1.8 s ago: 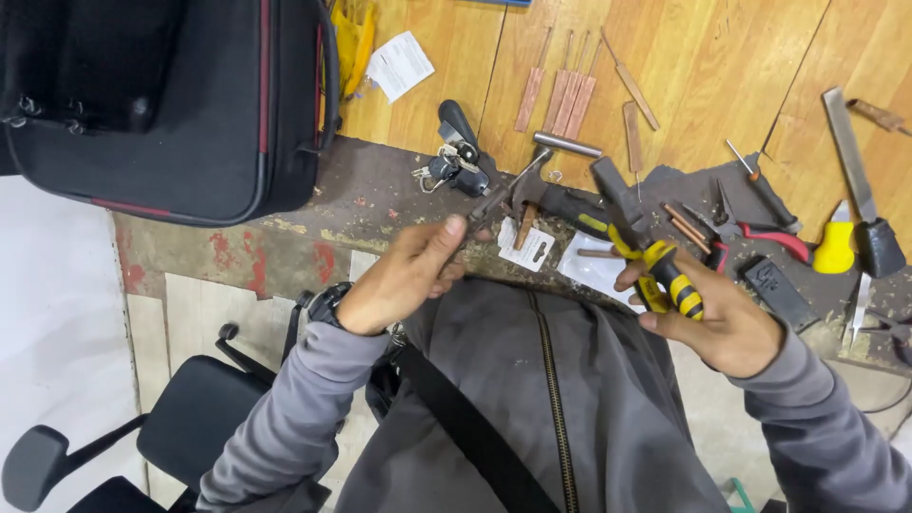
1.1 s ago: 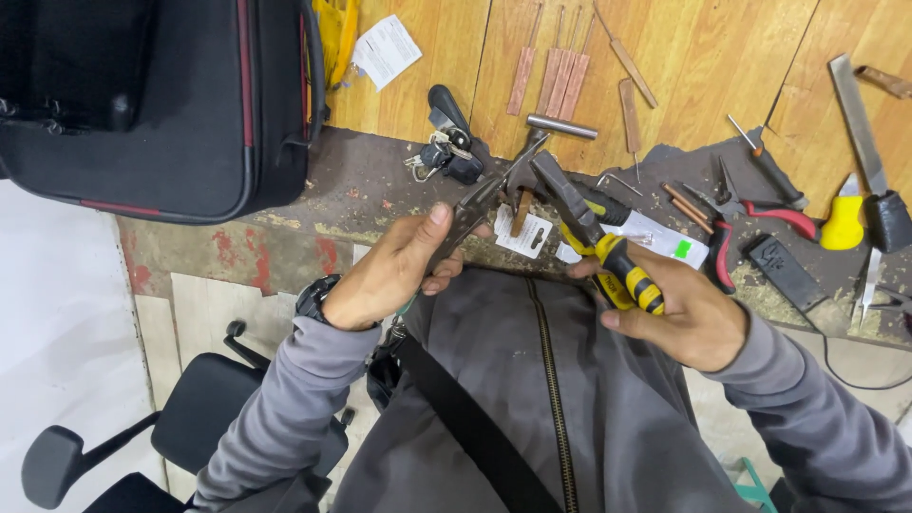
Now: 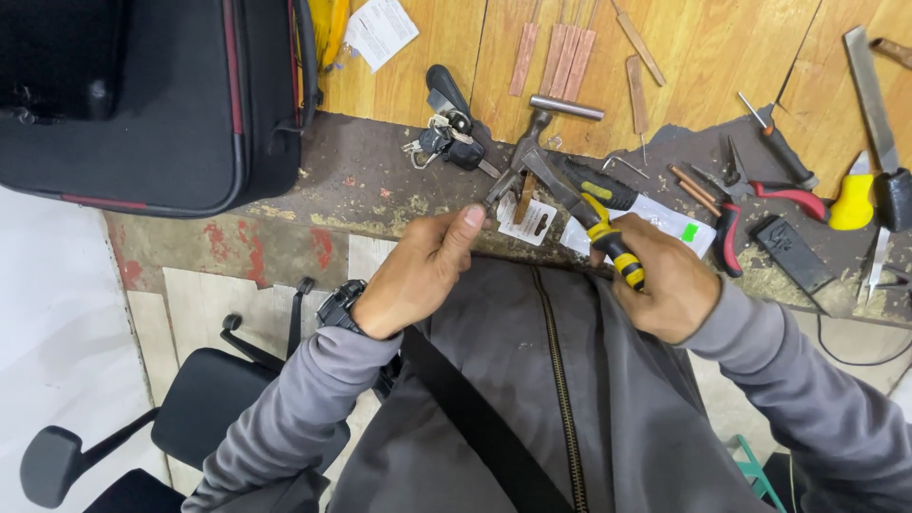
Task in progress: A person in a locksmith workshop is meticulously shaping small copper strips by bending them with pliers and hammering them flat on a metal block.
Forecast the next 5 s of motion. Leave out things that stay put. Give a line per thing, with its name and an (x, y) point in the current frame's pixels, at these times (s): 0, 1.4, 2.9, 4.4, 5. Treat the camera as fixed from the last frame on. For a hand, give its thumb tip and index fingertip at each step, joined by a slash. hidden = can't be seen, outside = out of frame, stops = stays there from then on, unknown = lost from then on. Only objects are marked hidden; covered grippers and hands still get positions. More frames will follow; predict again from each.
yellow and black combination pliers: (593, 219) (670, 173) (693, 154) stops
metal locking pliers: (492, 200) (449, 224) (481, 236) (366, 136) (365, 138)
thin metal wire pin: hidden hidden hidden (563, 244) (693, 269)
left hand: (469, 212)/(474, 260) (429, 172)/(493, 228) (450, 318)/(475, 279) (337, 195)/(327, 164) (491, 192)/(491, 171)
right hand: (611, 276)/(596, 246) (651, 227)/(681, 193) (450, 281)/(472, 280) (562, 243)/(562, 243) (691, 277)/(701, 275)

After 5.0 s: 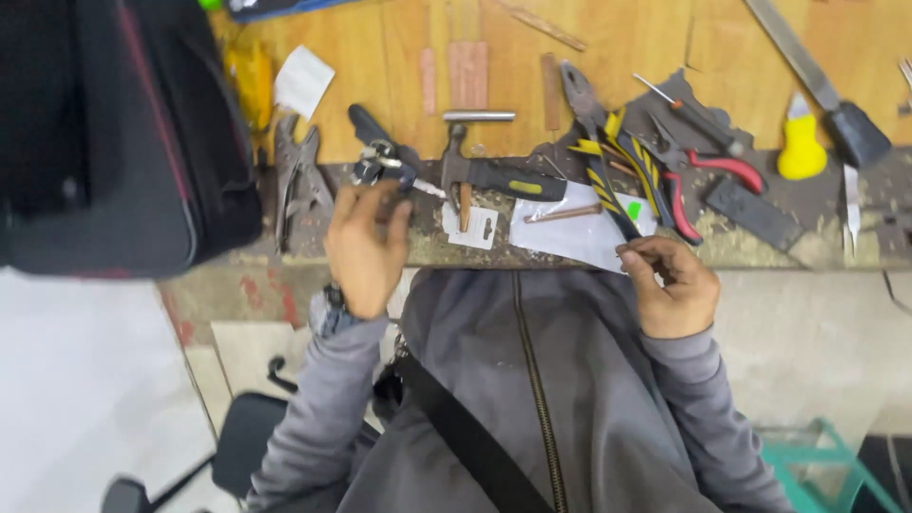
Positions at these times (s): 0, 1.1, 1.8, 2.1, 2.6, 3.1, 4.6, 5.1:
yellow and black combination pliers: (598, 143) (598, 143) (598, 143) (598, 143) (598, 143) (598, 143) (617, 145) (491, 226)
orange-brown flat tool handle: (465, 208) (470, 215) (473, 211) (473, 214) (465, 219) (465, 220) (430, 205) (434, 206)
thin metal wire pin: (628, 244) (533, 172) (523, 172) (512, 173) (496, 187) (492, 191) hidden hidden
left hand: (404, 205)/(397, 186) (464, 245)/(459, 225) (458, 209)/(474, 200) (454, 219)/(466, 214) (447, 226)/(456, 220) (445, 228)/(455, 221) (414, 213)/(415, 206) (415, 211)/(419, 206)
right hand: (628, 251)/(637, 247) (551, 184)/(542, 176) (517, 178)/(514, 174) (509, 182)/(511, 168) (498, 193)/(501, 184) (490, 198)/(493, 188) (610, 205)/(641, 157) (492, 297)/(505, 216)

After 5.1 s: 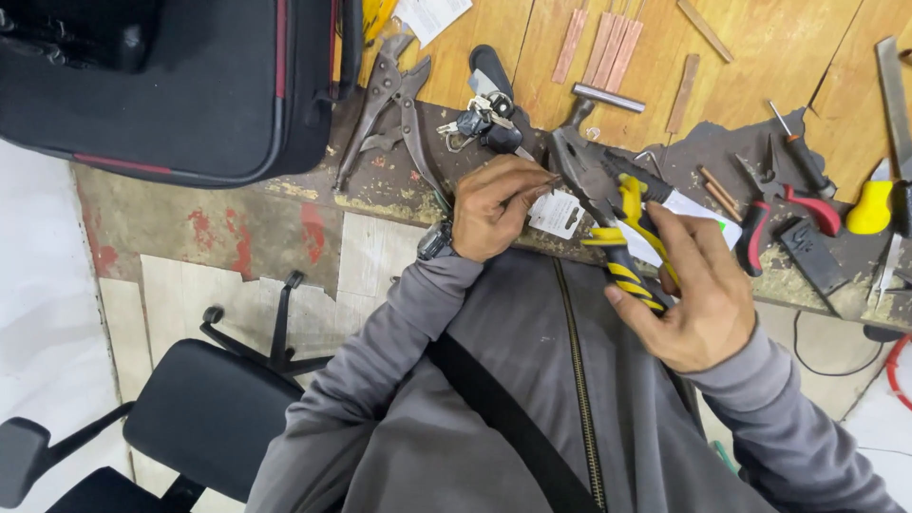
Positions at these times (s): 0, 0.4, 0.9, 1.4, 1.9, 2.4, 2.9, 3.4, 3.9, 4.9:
yellow and black combination pliers: (613, 217) (610, 213) (609, 215) (669, 187) (623, 190) (602, 203) (606, 206) (603, 207) (750, 124) (800, 70)
orange-brown flat tool handle: (549, 182) (552, 183) (551, 186) (537, 167) (545, 170) (548, 181) (544, 180) (545, 180) (531, 179) (558, 210)
thin metal wire pin: hidden hidden hidden hidden hidden hidden hidden hidden (518, 122) (559, 150)
left hand: (541, 184)/(549, 179) (543, 183)/(554, 182) (542, 186)/(553, 184) (538, 172)/(541, 156) (537, 175)/(545, 161) (537, 180)/(551, 176) (533, 181)/(545, 180) (526, 187)/(543, 176) (526, 173)/(528, 127) (562, 192)/(559, 170)
right hand: (615, 290)/(655, 210) (613, 279)/(650, 207) (606, 280)/(645, 208) (645, 258)/(703, 181) (610, 256)/(657, 184) (596, 273)/(640, 196) (599, 276)/(645, 200) (600, 272)/(641, 202) (707, 178)/(785, 134) (727, 110)/(708, 105)

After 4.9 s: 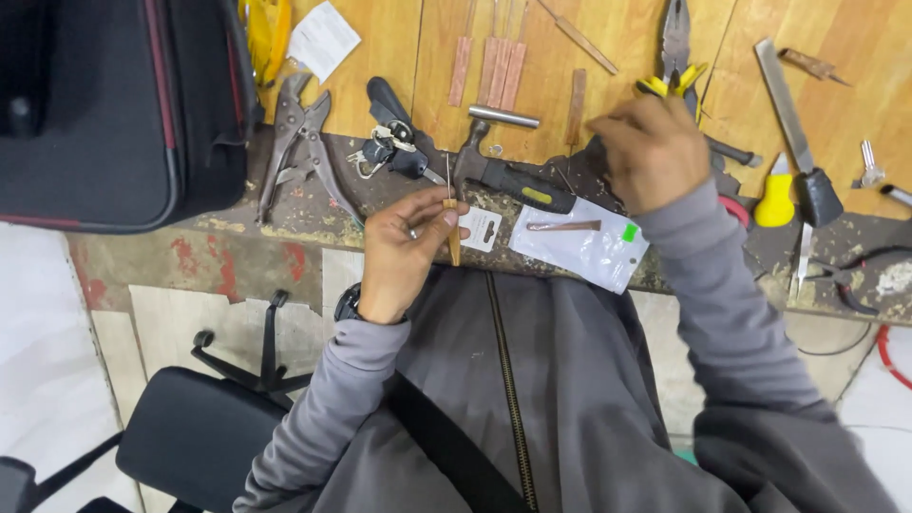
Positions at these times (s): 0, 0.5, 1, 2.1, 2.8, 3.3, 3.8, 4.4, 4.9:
orange-brown flat tool handle: (453, 232) (438, 213) (468, 218) (461, 222) (441, 231) (417, 223) (419, 222) (420, 210) (434, 202)
thin metal wire pin: (447, 177) (427, 160) (460, 161) (443, 164) (424, 182) (391, 168) (400, 170) (400, 158) (417, 138)
pick with flat copper-brown handle: (576, 107) (531, 161) (481, 220) (574, 166) (569, 150) stops
pick with slim tan handle: (586, 46) (586, 46) (586, 46) (586, 46) (586, 46) (573, 36) (576, 37) (510, 128) (442, 221)
left hand: (454, 215)/(452, 194) (433, 200)/(434, 180) (460, 193)/(463, 172) (450, 200)/(453, 186) (432, 210)/(439, 193) (409, 206)/(414, 187) (413, 204)/(420, 184) (415, 191)/(419, 172) (428, 181)/(429, 154)
right hand: (610, 124)/(593, 121) (586, 131)/(594, 121) (476, 206)/(488, 191) (578, 150)/(585, 144) (581, 101)/(590, 93) (572, 50)/(586, 36) (567, 41)/(583, 24) (542, 77)/(544, 74) (440, 189)/(443, 178)

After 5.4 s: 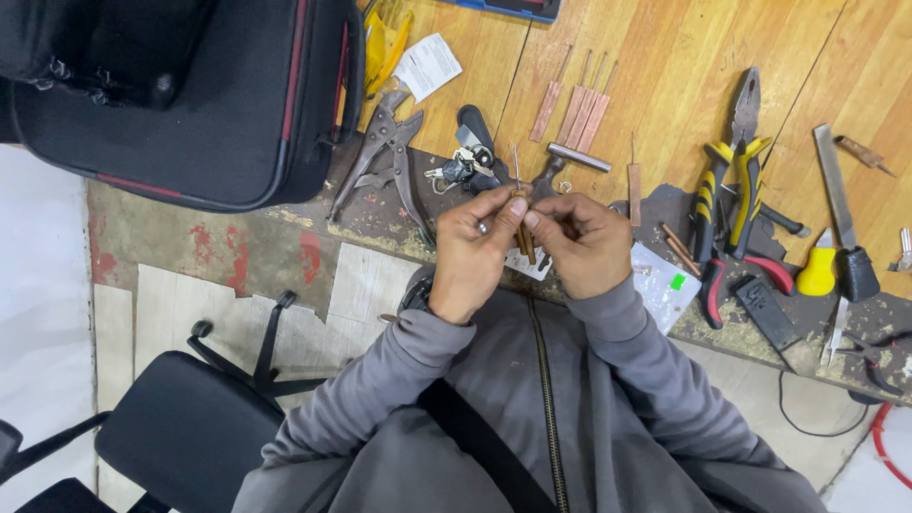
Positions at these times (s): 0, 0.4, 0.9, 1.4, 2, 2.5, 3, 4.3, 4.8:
orange-brown flat tool handle: (520, 225) (522, 227) (520, 230) (518, 227) (517, 227) (517, 226) (517, 228) (484, 214) (528, 210)
thin metal wire pin: (516, 162) (513, 167) (515, 166) (516, 166) (514, 165) (514, 163) (513, 167) (508, 182) (570, 207)
pick with slim tan handle: (530, 242) (532, 244) (525, 247) (522, 245) (521, 245) (519, 245) (519, 246) (652, 194) (660, 202)
left hand: (520, 199)/(523, 182) (520, 201)/(525, 184) (521, 202)/(526, 184) (521, 199)/(527, 181) (522, 197)/(528, 181) (521, 196)/(530, 180) (522, 200)/(530, 185) (491, 209)/(502, 210) (544, 207)/(548, 227)
right hand: (530, 212)/(538, 205) (527, 211)/(535, 206) (527, 215)/(535, 210) (526, 212)/(534, 207) (523, 211)/(531, 209) (521, 211)/(531, 207) (522, 211)/(532, 210) (646, 197)/(649, 197) (702, 211)/(736, 205)

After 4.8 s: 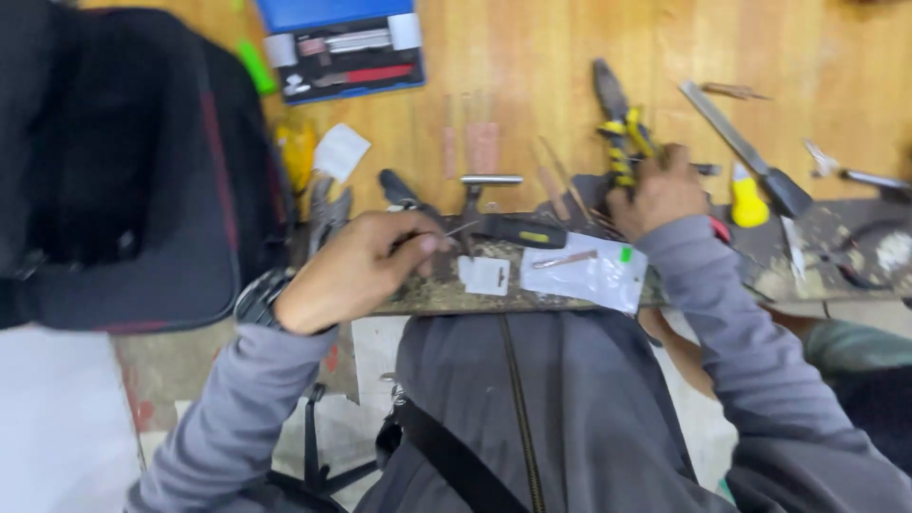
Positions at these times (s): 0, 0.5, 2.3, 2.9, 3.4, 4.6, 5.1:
yellow and black combination pliers: (624, 135) (621, 251) (686, 283) (607, 181) (543, 199) (455, 298) (457, 301)
orange-brown flat tool handle: (425, 244) hidden (416, 374) (422, 278) (449, 268) (365, 320) (410, 325)
thin metal wire pin: (459, 229) (421, 296) (511, 340) (419, 236) (436, 211) (362, 273) (415, 298)
left hand: (434, 237)/(450, 251) (386, 304)/(435, 284) (417, 388)/(451, 391) (420, 267)/(438, 238) (442, 262)/(452, 230) (361, 315)/(362, 296) (411, 339)/(409, 316)
right hand: (617, 189)/(646, 173) (717, 277)/(653, 219) (753, 201)/(751, 206) (618, 243)/(631, 189) (535, 254)/(546, 221) (484, 323)/(485, 306) (487, 324)/(485, 306)

